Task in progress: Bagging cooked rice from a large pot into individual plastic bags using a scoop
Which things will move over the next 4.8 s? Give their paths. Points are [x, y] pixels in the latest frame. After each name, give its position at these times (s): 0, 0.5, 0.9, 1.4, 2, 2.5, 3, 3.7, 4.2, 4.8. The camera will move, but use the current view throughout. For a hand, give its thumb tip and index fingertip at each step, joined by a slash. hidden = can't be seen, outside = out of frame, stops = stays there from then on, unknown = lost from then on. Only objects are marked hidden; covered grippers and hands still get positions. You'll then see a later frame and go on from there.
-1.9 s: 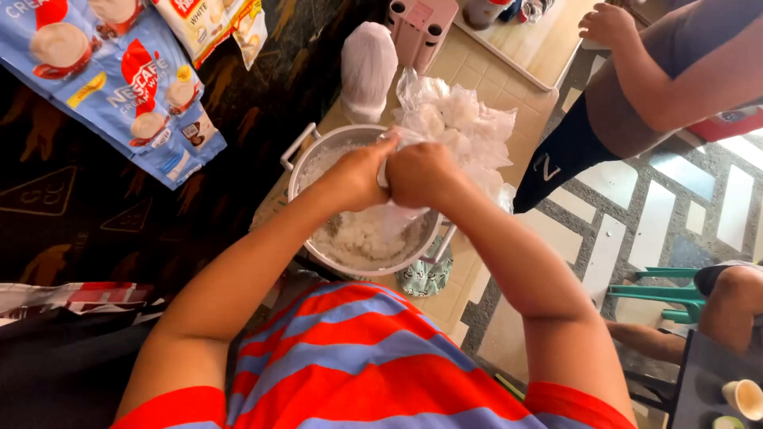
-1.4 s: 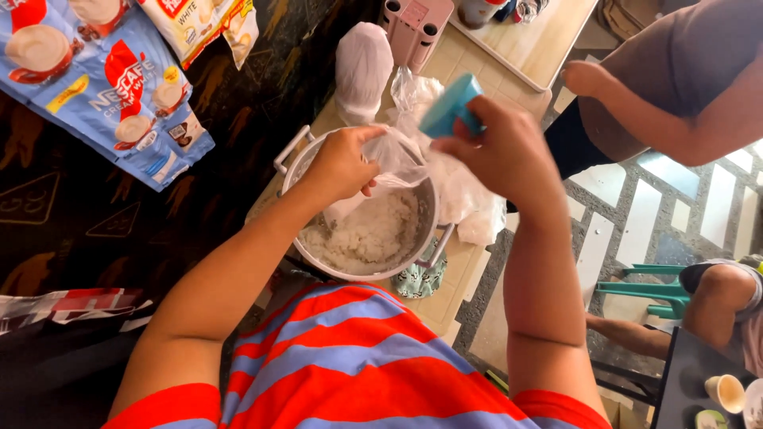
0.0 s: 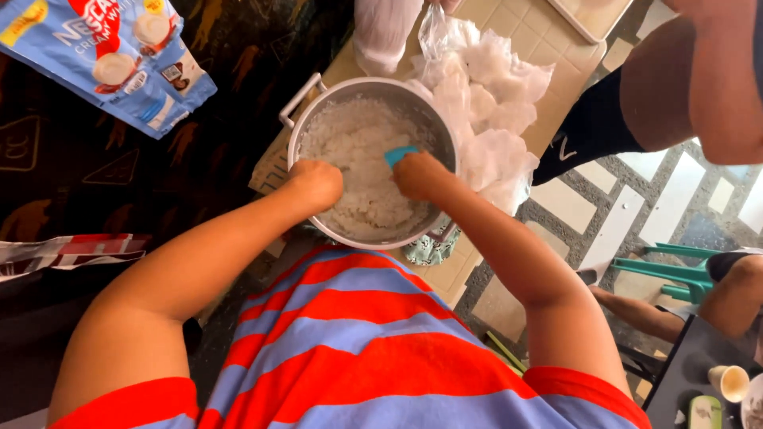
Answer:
blue plastic scoop cup: [399, 156] [378, 191] [382, 175] [412, 166] [404, 161] [403, 173] [419, 177] [410, 125] [453, 128] [415, 168]
wooden rice paddle: [349, 182] [359, 189] [363, 165] [344, 135] [396, 114] [338, 162] [338, 162] hidden hidden hidden
clear plastic bag: hidden hidden hidden hidden hidden hidden outside [362, 189] [389, 180] [347, 156]
left hand: [332, 183]/[328, 187] [353, 208]/[347, 204] [365, 205]/[362, 192] [295, 150]/[302, 149] [357, 142]/[357, 137] [386, 19]/[381, 14] outside [346, 146]/[344, 147] [348, 175]/[372, 152] [383, 195]/[391, 161]
right hand: [399, 177]/[404, 178] [380, 191]/[378, 187] [381, 169]/[387, 180] [443, 158]/[454, 177] [441, 155]/[446, 178] [426, 192]/[433, 193] [444, 190]/[444, 203] [400, 170]/[420, 157] [432, 169]/[450, 161] [390, 201]/[402, 204]

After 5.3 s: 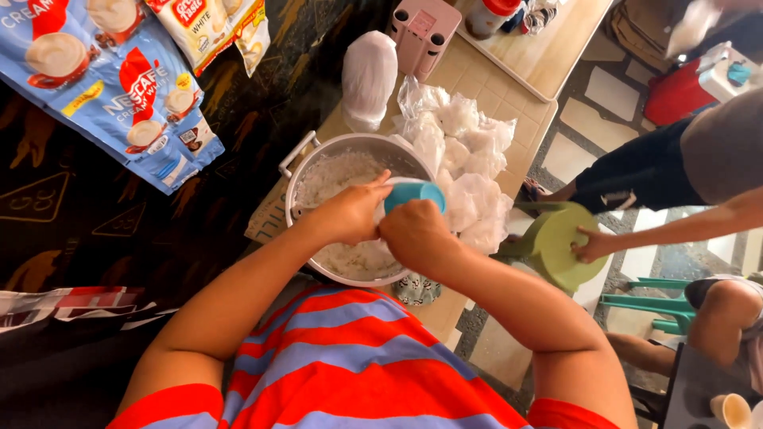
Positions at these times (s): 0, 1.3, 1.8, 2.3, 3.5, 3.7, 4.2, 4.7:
blue plastic scoop cup: [415, 197] [457, 94] [378, 240] [368, 259] [386, 216] [384, 212] [400, 204] [407, 212]
wooden rice paddle: hidden [337, 212] hidden hidden [356, 193] [364, 174] [328, 190] [328, 190]
clear plastic bag: [389, 200] [461, 129] [463, 119] [463, 119] [463, 119] [463, 119] [463, 119] hidden
left hand: [373, 233]/[398, 194] [321, 219]/[317, 216] [338, 244]/[336, 249] [339, 251]/[338, 248] [325, 216]/[332, 217] [336, 205]/[339, 201] [359, 139]/[353, 140] [385, 11]/[382, 14]
right hand: [399, 230]/[401, 239] [449, 115]/[468, 126] [388, 246]/[393, 246] [357, 247]/[367, 253] [413, 210]/[427, 221] [414, 211]/[425, 221] [422, 211]/[429, 222] [432, 219]/[442, 233]

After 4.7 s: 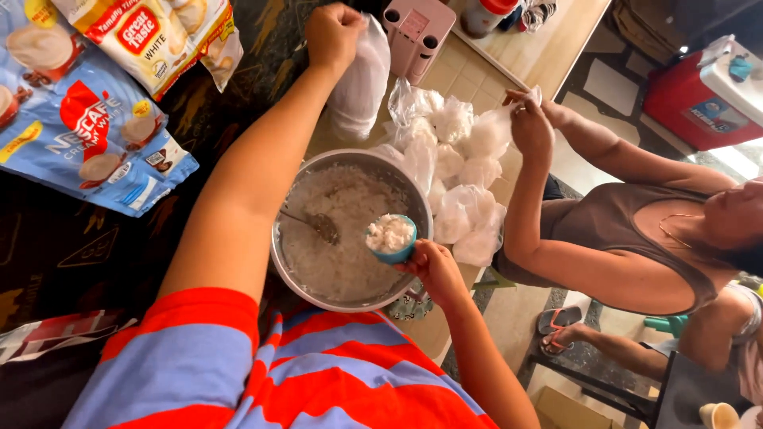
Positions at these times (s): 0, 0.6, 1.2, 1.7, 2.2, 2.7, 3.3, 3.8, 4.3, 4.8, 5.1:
blue plastic scoop cup: [391, 238] [370, 180] [418, 187] [380, 241] [408, 208] [409, 116] [519, 58] [369, 190] [358, 217] [350, 219] [355, 210]
clear plastic bag: [365, 60] [324, 246] [337, 244] [335, 297] [357, 274] [373, 247] [472, 120] [456, 157] stops
left hand: [368, 21]/[364, 24] [301, 234]/[298, 233] [309, 229]/[329, 196] [338, 284]/[361, 227] [358, 249]/[385, 196] [372, 216]/[397, 177] [304, 221]/[307, 217] [302, 211]/[298, 211] [306, 240]/[304, 225] [326, 244]/[317, 240] [301, 226]/[297, 229]
right hand: [417, 246]/[427, 262] [394, 202]/[394, 213] [411, 217]/[417, 225] [368, 269]/[387, 275] [396, 251]/[408, 258] [377, 241]/[394, 167] [512, 98]/[514, 105] [367, 214]/[370, 216] [351, 219]/[361, 222] [345, 210]/[351, 217] [372, 202]/[379, 212]

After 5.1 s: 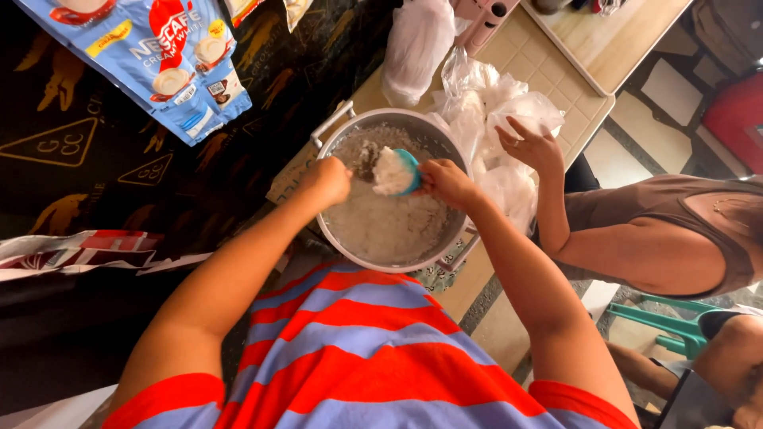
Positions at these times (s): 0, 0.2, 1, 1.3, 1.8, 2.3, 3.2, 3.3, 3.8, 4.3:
blue plastic scoop cup: [401, 172] [420, 180] [419, 186] [423, 192] [432, 193] [414, 188] [458, 144] [478, 145] [440, 179] [463, 151]
wooden rice paddle: [365, 164] [361, 163] [385, 152] [354, 183] [354, 183] [354, 183] [354, 183] [354, 183] [354, 183] hidden
clear plastic bag: hidden hidden hidden hidden [424, 28] outside [400, 181] [402, 178] [411, 170] [423, 176]
left hand: [345, 179]/[339, 182] [318, 171]/[321, 172] [355, 174]/[354, 168] [401, 96]/[395, 92] outside outside [376, 169]/[393, 140] [373, 171]/[389, 134] [397, 204]/[415, 180] [417, 199]/[443, 156]
right hand: [418, 166]/[424, 177] [446, 177]/[456, 193] [450, 193]/[454, 209] [451, 201]/[452, 217] [458, 196]/[461, 220] [445, 181]/[433, 199] [430, 185]/[454, 182] [459, 180]/[470, 183] [412, 208]/[421, 212] [449, 192]/[452, 198]

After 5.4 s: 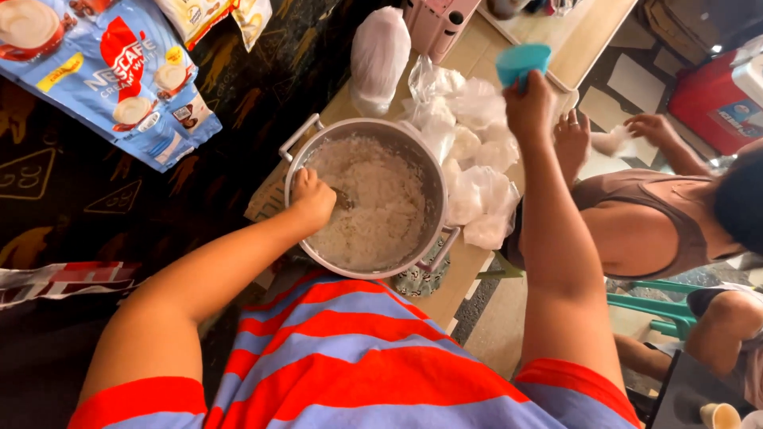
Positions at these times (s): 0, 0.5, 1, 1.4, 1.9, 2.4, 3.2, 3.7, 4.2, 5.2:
blue plastic scoop cup: [522, 64] [390, 187] [373, 217] [376, 186] [396, 197] [394, 192] [420, 193] [403, 183] [385, 153] [429, 163]
wooden rice paddle: [341, 199] [348, 202] [355, 206] [346, 185] [361, 185] [380, 153] [335, 196] [335, 196] hidden hidden
clear plastic bag: hidden hidden hidden hidden hidden hidden [387, 40] [410, 37] [366, 202] [375, 200]
left hand: [320, 201]/[322, 202] [329, 204]/[331, 207] [350, 231]/[341, 225] [341, 194]/[332, 199] [316, 197]/[323, 201] [344, 181]/[347, 184] [385, 8]/[386, 7] [379, 11]/[376, 14] [335, 171]/[335, 168] [329, 196]/[361, 177]
right hand: [514, 86]/[525, 94] [385, 208]/[389, 211] [369, 213]/[372, 209] [391, 179]/[400, 192] [420, 184]/[430, 200] [423, 192]/[432, 206] [446, 201]/[454, 222] [427, 183]/[417, 199] [388, 186]/[405, 177] [425, 202]/[436, 190]

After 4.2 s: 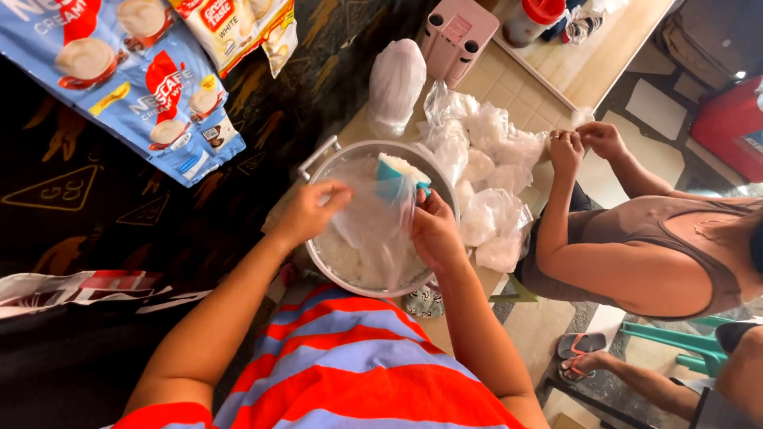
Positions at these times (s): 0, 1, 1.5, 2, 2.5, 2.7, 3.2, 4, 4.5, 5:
blue plastic scoop cup: [399, 178] [442, 188] [430, 213] [431, 188] [495, 159] [456, 123] [536, 49] [409, 217] [394, 258] [390, 226]
wooden rice paddle: hidden hidden hidden hidden hidden hidden [352, 227] hidden hidden [371, 221]
clear plastic bag: [379, 224] [388, 223] [402, 219] [414, 214] [422, 209] [407, 199] [486, 109] [488, 122] stops
left hand: [350, 194]/[351, 191] [344, 218]/[375, 201] [387, 233]/[406, 178] [401, 229]/[425, 172] [398, 222]/[417, 174] [405, 206]/[425, 176] [359, 211]/[359, 192] [333, 238]/[333, 230] [352, 272]/[349, 260] [342, 238]/[346, 233]
right hand: [401, 210]/[418, 202] [437, 226]/[449, 215] [416, 236]/[424, 243] [423, 232]/[428, 234] [462, 188]/[476, 196] [406, 230]/[425, 162] [527, 85]/[539, 99] [395, 239]/[397, 238] [409, 267]/[387, 249] [400, 219]/[401, 223]

